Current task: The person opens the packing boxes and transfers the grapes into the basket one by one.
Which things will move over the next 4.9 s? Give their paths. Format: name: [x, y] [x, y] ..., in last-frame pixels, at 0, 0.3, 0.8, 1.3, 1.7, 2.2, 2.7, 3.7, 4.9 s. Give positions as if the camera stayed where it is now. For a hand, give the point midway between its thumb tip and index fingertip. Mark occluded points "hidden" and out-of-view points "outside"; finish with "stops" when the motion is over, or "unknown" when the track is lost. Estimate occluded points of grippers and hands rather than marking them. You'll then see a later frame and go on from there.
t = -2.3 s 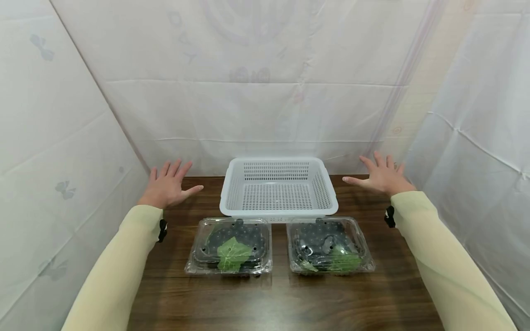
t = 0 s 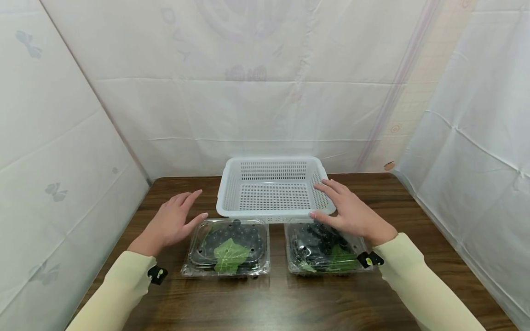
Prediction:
left hand: [195, 203] [192, 208] [190, 220] [192, 223] [192, 225] [191, 226] [189, 227] [188, 234] [188, 236]
right hand: [308, 200] [297, 208] [281, 224] [265, 233] [252, 238] [241, 251] [239, 258] [235, 261] [234, 261]

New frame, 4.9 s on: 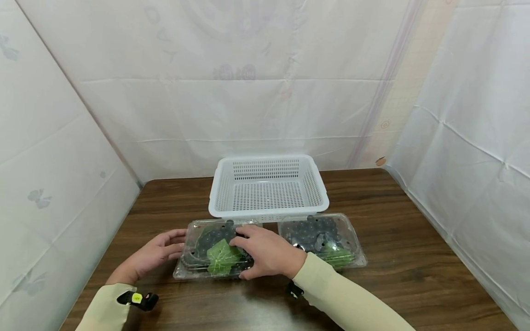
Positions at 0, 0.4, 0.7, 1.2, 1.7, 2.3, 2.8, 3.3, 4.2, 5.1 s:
right hand: [228, 261] [228, 261] [227, 261] [228, 261] [228, 261] [228, 260] [220, 262] [201, 261] [194, 262] [192, 262]

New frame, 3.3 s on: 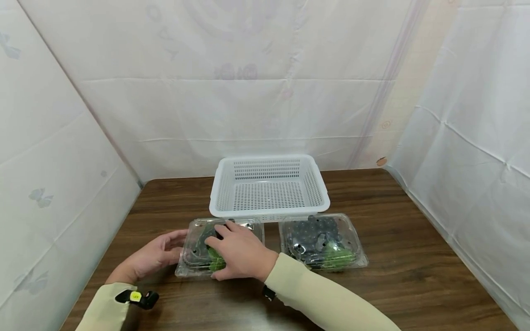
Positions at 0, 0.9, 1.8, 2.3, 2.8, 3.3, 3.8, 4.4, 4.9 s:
right hand: [202, 261] [195, 262] [193, 262] [192, 260] [189, 259] stops

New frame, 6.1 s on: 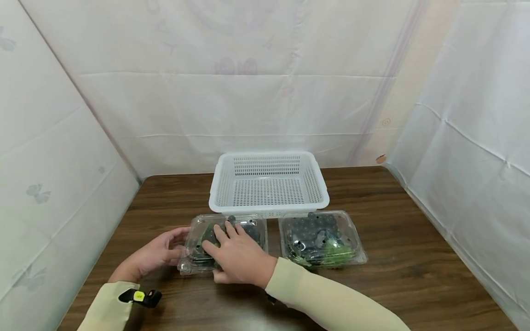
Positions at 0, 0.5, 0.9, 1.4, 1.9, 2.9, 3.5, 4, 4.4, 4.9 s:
clear plastic clamshell box of dark grapes: [224, 244] [225, 244] [224, 244] [225, 244] [225, 244] [225, 244] [220, 248] [210, 251] [204, 252] [200, 251]
left hand: [185, 240] [185, 241] [184, 241] [185, 240] [186, 241] [184, 242] [183, 244] [172, 240] [165, 237] [162, 232]
right hand: [202, 258] [219, 256] [226, 254] [227, 251] [233, 250] [233, 250] [229, 240] [220, 225] [216, 219] [217, 213]

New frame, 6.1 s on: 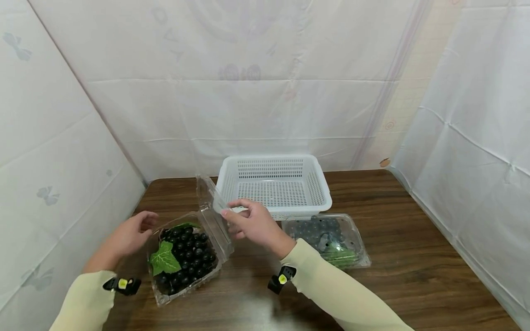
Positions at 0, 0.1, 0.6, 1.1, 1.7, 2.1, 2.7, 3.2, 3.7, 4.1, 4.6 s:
clear plastic clamshell box of dark grapes: [193, 250] [193, 250] [192, 252] [187, 256] [185, 260] [184, 262] [187, 263] [192, 263] [199, 261] stops
left hand: [148, 224] [143, 228] [136, 254] [134, 259] [132, 257] [131, 257] [137, 251] [145, 247] [155, 243] [159, 241] [159, 239]
right hand: [216, 211] [216, 209] [216, 206] [213, 213] [224, 231] [226, 241] [234, 254] [245, 254] [256, 245] [260, 244] [264, 250]

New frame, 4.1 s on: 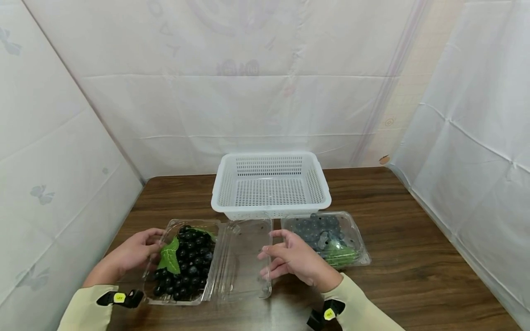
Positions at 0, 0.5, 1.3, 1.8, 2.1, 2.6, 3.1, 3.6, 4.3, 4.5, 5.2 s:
right hand: [259, 243] [263, 249] [265, 258] [268, 255] [267, 250] [245, 242] [222, 237] [202, 234] [200, 238] [200, 238] [191, 238]

